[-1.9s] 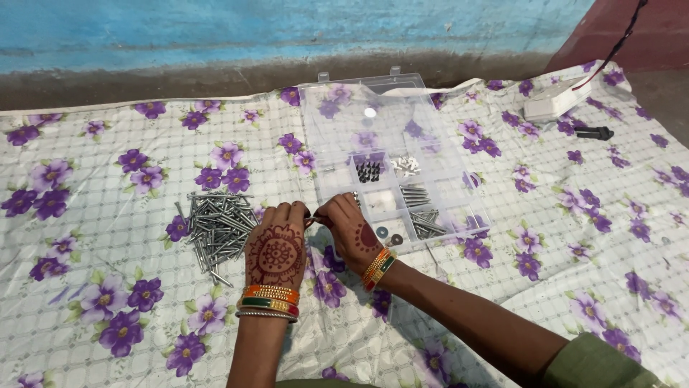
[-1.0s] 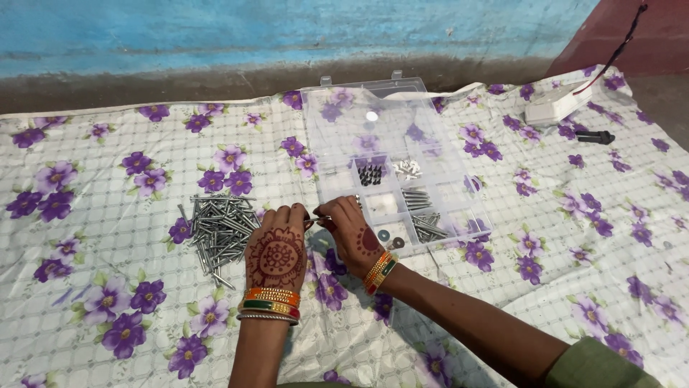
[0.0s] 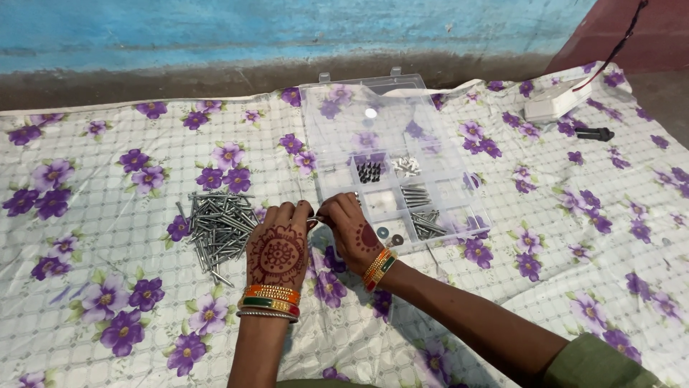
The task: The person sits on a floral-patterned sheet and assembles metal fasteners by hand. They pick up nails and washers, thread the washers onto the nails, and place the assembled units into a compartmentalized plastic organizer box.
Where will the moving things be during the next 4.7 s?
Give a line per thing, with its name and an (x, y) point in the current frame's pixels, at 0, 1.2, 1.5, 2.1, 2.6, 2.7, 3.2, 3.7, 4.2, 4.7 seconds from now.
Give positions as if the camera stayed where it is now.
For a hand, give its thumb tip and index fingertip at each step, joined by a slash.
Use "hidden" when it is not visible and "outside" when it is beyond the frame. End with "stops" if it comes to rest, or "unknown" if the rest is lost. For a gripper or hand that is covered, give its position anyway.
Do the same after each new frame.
long silver nail: (314, 219) (316, 217) (314, 215) (317, 210) (317, 208) (317, 208) (311, 205) (314, 214) (309, 203) (313, 212)
left hand: (299, 227)/(303, 211) (301, 225)/(297, 214) (308, 222)/(302, 212) (311, 224)/(313, 214) (301, 211)/(305, 205) (302, 213)/(305, 208) (306, 213)/(302, 211) (300, 212)/(298, 196) (295, 216)/(300, 200) (298, 220)/(298, 218)

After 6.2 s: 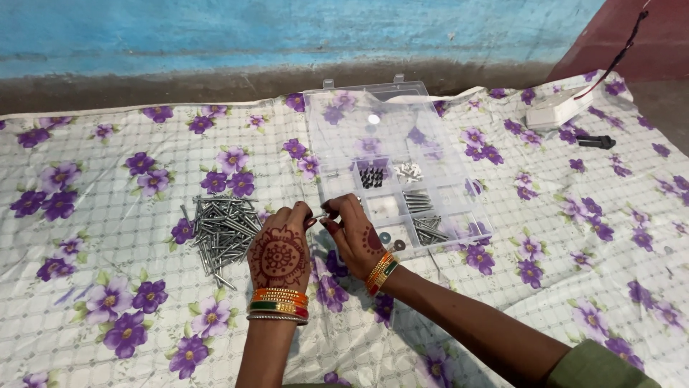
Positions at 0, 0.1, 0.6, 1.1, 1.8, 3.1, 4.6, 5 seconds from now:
long silver nail: (319, 217) (319, 216) (319, 218) (318, 218) (319, 217) (321, 214) (356, 228) (427, 209)
left hand: (302, 219)/(305, 217) (302, 218)/(305, 217) (307, 219)/(306, 218) (304, 221)/(306, 215) (300, 225)/(305, 215) (302, 224)/(309, 209) (343, 236)/(336, 221) (348, 254)/(347, 219)
right hand: (328, 219)/(327, 207) (326, 218)/(325, 205) (328, 219)/(327, 211) (334, 220)/(327, 214) (327, 219)/(329, 210) (332, 218)/(327, 208) (367, 230)/(363, 225) (434, 212)/(429, 209)

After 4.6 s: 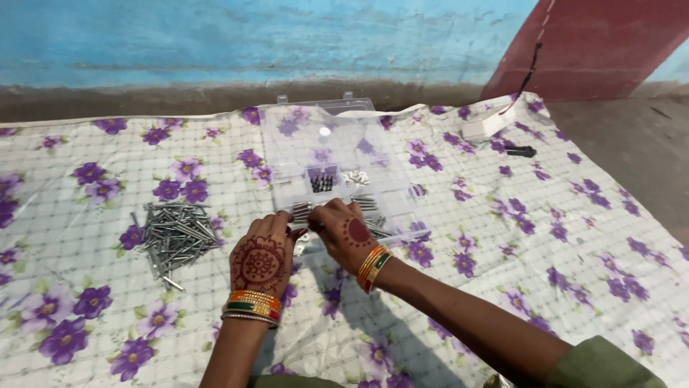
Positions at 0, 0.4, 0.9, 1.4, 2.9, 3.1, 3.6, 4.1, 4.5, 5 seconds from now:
long silver nail: (306, 227) (373, 211) hidden hidden hidden hidden hidden hidden hidden hidden
long silver nail: hidden hidden hidden hidden hidden hidden (221, 220) (265, 220) (276, 221) (276, 220)
left hand: (292, 234)/(286, 221) (297, 251)/(297, 219) (284, 253)/(287, 224) (255, 253)/(242, 215) (203, 260)/(191, 236) (204, 260)/(194, 239) (227, 233)/(219, 216) (253, 228)/(252, 187) (250, 224)/(256, 190) (256, 225)/(264, 218)
right hand: (316, 230)/(313, 225) (379, 214)/(375, 212) (367, 212)/(351, 206) (297, 267)/(271, 218) (251, 256)/(245, 211) (255, 256)/(247, 211) (258, 244)/(255, 202) (283, 224)/(271, 203) (279, 226)/(275, 218) (286, 223)/(281, 217)

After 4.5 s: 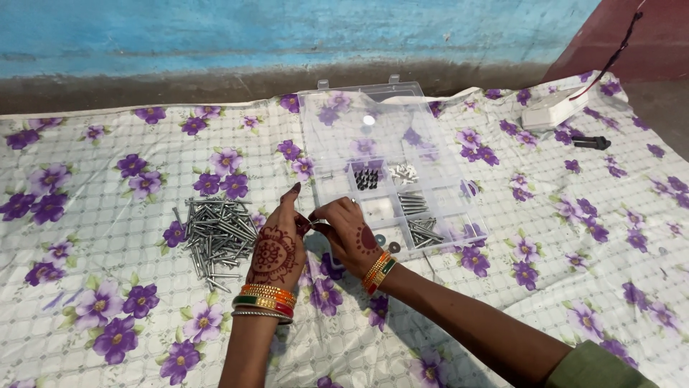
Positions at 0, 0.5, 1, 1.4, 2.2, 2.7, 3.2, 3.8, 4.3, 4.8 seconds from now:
left hand: (288, 224)/(294, 187) (295, 225)/(303, 218) (297, 224)/(303, 220) (296, 223)/(298, 220) (297, 225)/(300, 218) (293, 228)/(297, 221) (296, 228)/(299, 218) (297, 228)/(302, 220) (292, 229)/(297, 217) (292, 228)/(297, 214)

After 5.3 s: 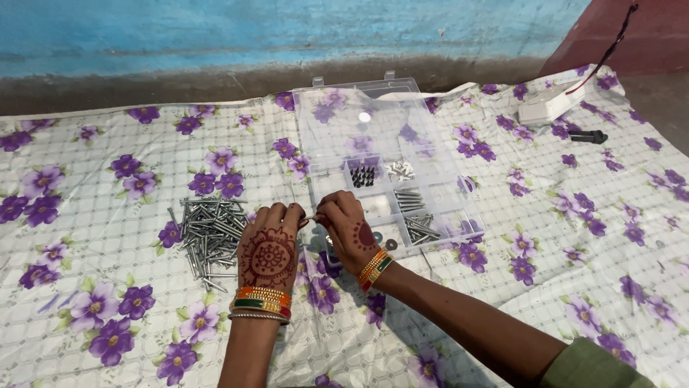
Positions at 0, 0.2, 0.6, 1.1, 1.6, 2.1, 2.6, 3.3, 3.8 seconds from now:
long silver nail: (310, 218) (310, 218) (302, 208) (313, 211) (329, 215) (365, 215) (409, 213) (372, 215) (365, 227)
left hand: (293, 226)/(295, 215) (294, 226)/(295, 217) (286, 223)/(288, 210) (307, 229)/(306, 215) (310, 229)/(303, 221) (332, 244)/(326, 217) (335, 246)/(330, 215) (319, 243)/(315, 214) (353, 237)/(355, 218)
right hand: (322, 220)/(321, 214) (320, 217)/(320, 214) (316, 220)/(315, 213) (319, 220)/(313, 212) (335, 220)/(336, 218) (365, 227)/(374, 224) (420, 212)/(417, 208) (381, 215)/(372, 212) (377, 229)/(366, 223)

